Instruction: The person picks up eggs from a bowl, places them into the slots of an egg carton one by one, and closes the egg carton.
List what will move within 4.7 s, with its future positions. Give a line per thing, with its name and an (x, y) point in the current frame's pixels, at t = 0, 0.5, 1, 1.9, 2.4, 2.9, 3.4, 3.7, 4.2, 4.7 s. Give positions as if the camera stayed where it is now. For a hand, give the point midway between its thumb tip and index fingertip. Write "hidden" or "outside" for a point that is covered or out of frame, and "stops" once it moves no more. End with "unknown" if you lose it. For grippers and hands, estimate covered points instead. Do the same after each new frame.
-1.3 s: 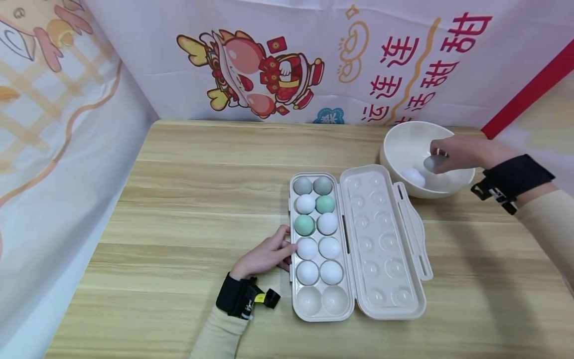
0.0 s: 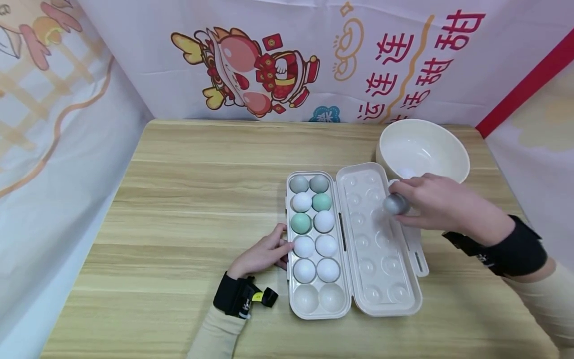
gray-green egg: (396, 204) (355, 230) (328, 263) (303, 297) stops
right hand: (388, 206) (351, 232) (327, 262) (305, 294) (304, 296) (303, 294) (312, 258) (328, 223) (357, 181) (377, 169)

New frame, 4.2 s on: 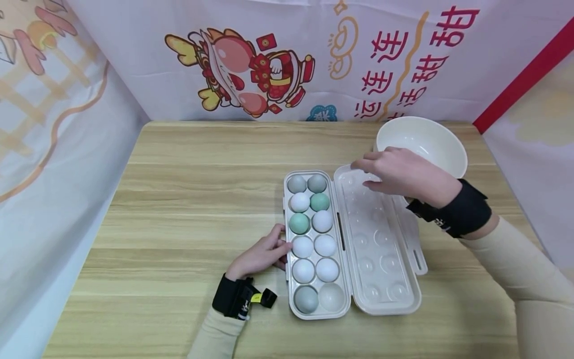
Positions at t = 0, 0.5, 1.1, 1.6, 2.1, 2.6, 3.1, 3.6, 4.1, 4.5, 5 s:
white egg: (406, 172) (406, 172) (406, 172) (406, 172) (402, 170) (401, 170) (405, 161) (411, 159) (402, 173) (391, 191) (375, 222)
right hand: (354, 180) (374, 168) (390, 163) (395, 170) (397, 172) (398, 173) (399, 163) (402, 161) (395, 173) (384, 192) (369, 223)

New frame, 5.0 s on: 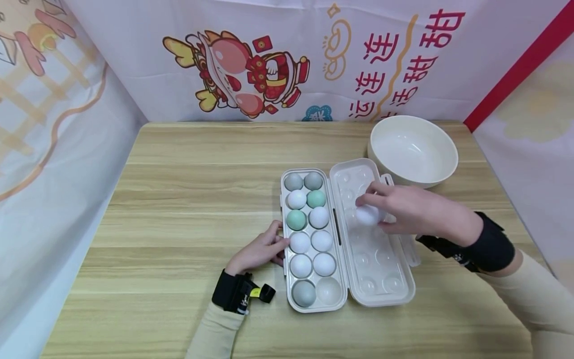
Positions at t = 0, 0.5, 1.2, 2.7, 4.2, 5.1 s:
white egg: (369, 213) (353, 252) (329, 290) hidden (330, 290) (330, 290)
right hand: (363, 218) (350, 250) (333, 284) (318, 288) (382, 231) (414, 238)

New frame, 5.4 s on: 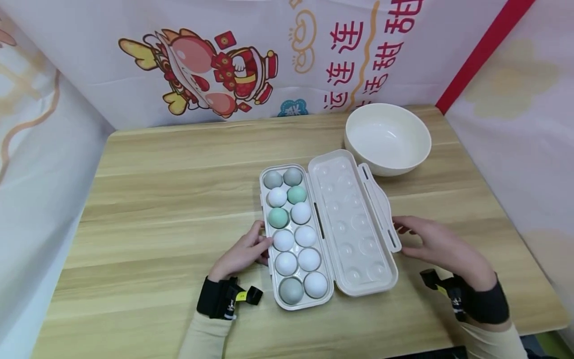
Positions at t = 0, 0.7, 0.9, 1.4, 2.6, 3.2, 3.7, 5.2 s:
white plastic egg carton with hinged lid: (322, 228) (322, 228) (322, 228) (322, 227) (319, 228) (313, 227) (307, 227) (297, 227)
left hand: (270, 233) (270, 233) (270, 232) (270, 232) (264, 224) (260, 220) stops
right hand: (388, 236) (381, 241) (379, 241) (378, 233) (366, 220) (351, 221) (336, 228) (302, 239)

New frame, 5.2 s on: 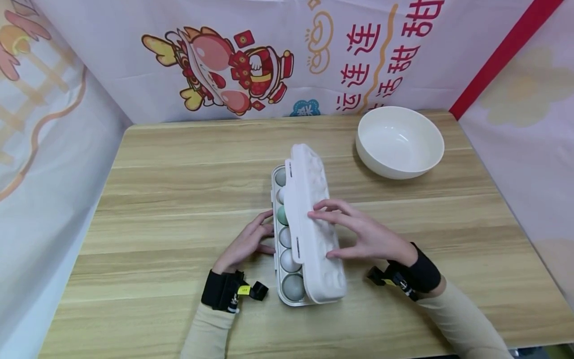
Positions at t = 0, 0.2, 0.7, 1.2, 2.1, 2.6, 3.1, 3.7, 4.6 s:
right hand: (314, 236) (310, 237) (301, 239) (295, 242) (289, 244) (288, 245) (287, 245) (289, 245) (324, 208)

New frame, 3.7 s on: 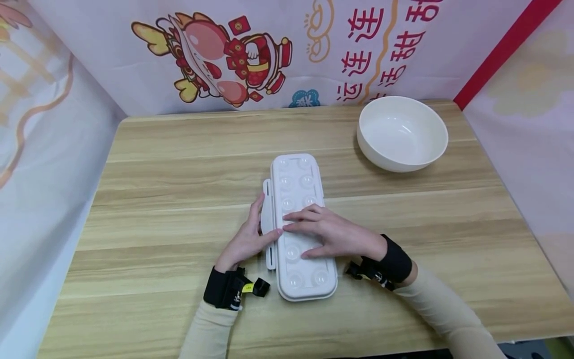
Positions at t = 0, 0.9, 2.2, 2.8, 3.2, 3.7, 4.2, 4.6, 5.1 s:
left hand: (268, 210) (269, 211) (271, 212) (274, 203) (274, 203) (276, 202) stops
right hand: (289, 242) (324, 204) (315, 214) (314, 211) stops

